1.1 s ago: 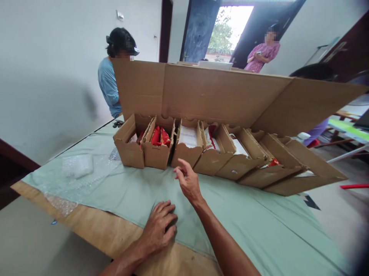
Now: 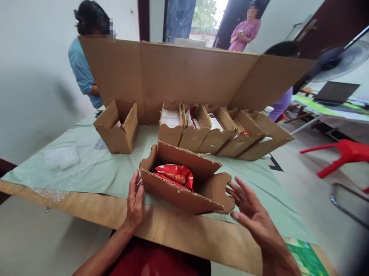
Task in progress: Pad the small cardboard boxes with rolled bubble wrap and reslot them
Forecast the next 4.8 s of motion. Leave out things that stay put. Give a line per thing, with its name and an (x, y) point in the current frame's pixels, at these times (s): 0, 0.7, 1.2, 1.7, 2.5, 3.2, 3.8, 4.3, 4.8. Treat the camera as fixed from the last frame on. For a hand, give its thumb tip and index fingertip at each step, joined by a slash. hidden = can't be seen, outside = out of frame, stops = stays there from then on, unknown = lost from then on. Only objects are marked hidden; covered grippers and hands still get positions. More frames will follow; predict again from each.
small cardboard box with red snack bags: (183, 181) (186, 156) (193, 152) (189, 154) stops
clear bubble wrap sheet: (62, 157) (62, 157) (62, 157) (64, 155) (133, 202) (172, 221) (177, 211) (173, 197) (178, 197)
left hand: (140, 185)/(137, 172) (164, 173)/(158, 157) (149, 198)/(155, 185) (75, 160)/(72, 156) (131, 175)/(124, 180) (179, 203)/(169, 210) (176, 208)/(166, 209) (153, 183)/(154, 177) (151, 188)/(154, 190)
right hand: (228, 207)/(231, 177) (202, 179)/(202, 172) (201, 177)/(202, 176) (200, 178)/(202, 177) (206, 180)/(204, 176) (200, 189)/(196, 183) (216, 188)/(211, 190) (225, 209)/(222, 201) (207, 199)/(204, 199)

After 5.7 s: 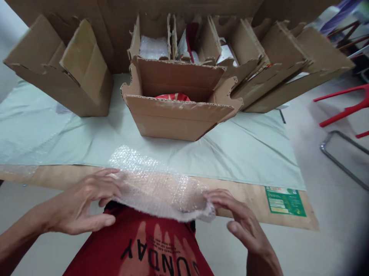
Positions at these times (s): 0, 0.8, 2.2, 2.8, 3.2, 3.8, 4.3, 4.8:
clear bubble wrap sheet: (159, 188) (167, 169) (164, 173) (164, 173) (164, 177) (168, 168) (168, 168) (135, 164)
left hand: (114, 211)/(104, 207) (124, 146)/(125, 140) (151, 178)/(154, 161) (143, 199)/(149, 174) (131, 198)/(144, 178) (128, 156)/(127, 158) (126, 156)/(124, 157) (112, 123)/(113, 112)
right hand: (226, 220)/(208, 200) (215, 153)/(214, 151) (193, 181)/(195, 166) (208, 210)/(203, 198) (217, 212)/(209, 209) (212, 172)/(213, 175) (206, 169)/(207, 171) (156, 194)/(147, 179)

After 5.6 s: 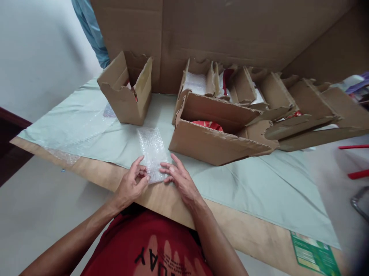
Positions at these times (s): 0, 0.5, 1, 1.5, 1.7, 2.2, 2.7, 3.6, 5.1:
clear bubble wrap sheet: (153, 155) (153, 156) (159, 168) (157, 166) (157, 166) (156, 168) (155, 175) (179, 207) (238, 132)
left hand: (148, 175)/(144, 158) (146, 174)/(149, 165) (149, 186)/(153, 181) (149, 179)/(151, 177) (149, 185)/(151, 177) (149, 175)/(149, 167) (148, 173)/(147, 163) (174, 211)/(181, 200) (196, 140)/(212, 122)
right hand: (169, 166)/(168, 154) (167, 179)/(160, 174) (165, 187)/(162, 180) (165, 188)/(161, 179) (164, 186)/(158, 182) (162, 185)/(156, 177) (163, 186)/(159, 174) (182, 214)/(177, 194) (227, 122)/(232, 124)

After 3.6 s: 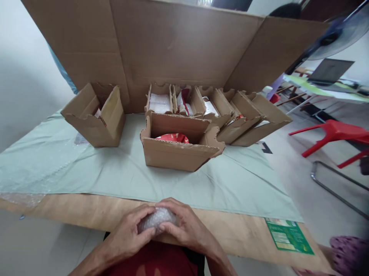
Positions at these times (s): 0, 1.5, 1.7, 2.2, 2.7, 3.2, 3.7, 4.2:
small cardboard box with red snack bags: (179, 144) (181, 141) (180, 140) (182, 144) (180, 148) (145, 159) (142, 160) (139, 146)
clear bubble wrap sheet: (157, 221) (191, 139) (194, 138) (200, 143) (201, 148) (168, 166) (159, 171) (145, 162)
left hand: (154, 227)/(161, 213) (162, 152)/(169, 134) (161, 153)/(169, 134) (163, 152)/(155, 135) (154, 163)/(140, 138) (115, 163)/(107, 140) (116, 171)/(105, 155) (119, 163)/(117, 147)
right hand: (159, 228)/(153, 208) (187, 132)/(191, 133) (216, 123)/(214, 121) (201, 161)/(205, 156) (205, 171)/(206, 170) (170, 196)/(172, 179) (164, 185)/(166, 164) (151, 179)/(155, 162)

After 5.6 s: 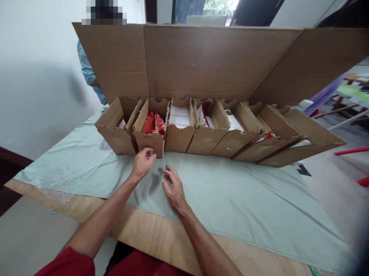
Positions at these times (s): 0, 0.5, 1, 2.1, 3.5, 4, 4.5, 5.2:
small cardboard box with red and pale packets: (118, 126) (118, 126) (119, 146) (184, 161) (197, 159) stops
clear bubble wrap sheet: (80, 172) (80, 172) (80, 172) (80, 172) hidden (159, 214) (178, 222) (196, 228)
left hand: (155, 153)/(155, 151) (111, 140)/(112, 128) (116, 156)/(117, 161) (134, 159)/(147, 151) unknown
right hand: (162, 180)/(159, 172) (163, 180)/(159, 173) (163, 177)/(161, 174) (217, 184)/(213, 169) (229, 192)/(227, 186) (208, 229)/(210, 212) (235, 261)/(232, 231) (244, 269)/(237, 270)

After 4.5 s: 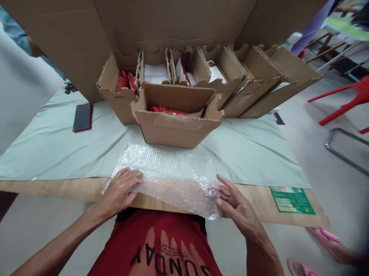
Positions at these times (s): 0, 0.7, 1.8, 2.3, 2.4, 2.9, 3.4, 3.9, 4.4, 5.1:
clear bubble wrap sheet: (166, 179) (184, 179) (171, 178) (144, 175) (143, 176) (122, 154) (124, 155) (130, 168) (133, 172) (135, 177)
left hand: (132, 187)/(141, 185) (135, 179)/(132, 183) (119, 159)/(116, 159) (137, 164)/(141, 160) (140, 182)/(146, 179) (133, 182)/(129, 167) (132, 179)/(131, 170) (132, 183)/(135, 181) (132, 187)/(135, 182) (135, 181)/(135, 168)
right hand: (217, 196)/(215, 176) (223, 199)/(219, 201) (210, 193)/(214, 182) (166, 203)/(159, 199) (164, 203)/(158, 202) (136, 156)/(141, 142) (150, 173)/(141, 172) (151, 179)/(147, 172) (148, 183)/(142, 179) (146, 185)/(143, 181)

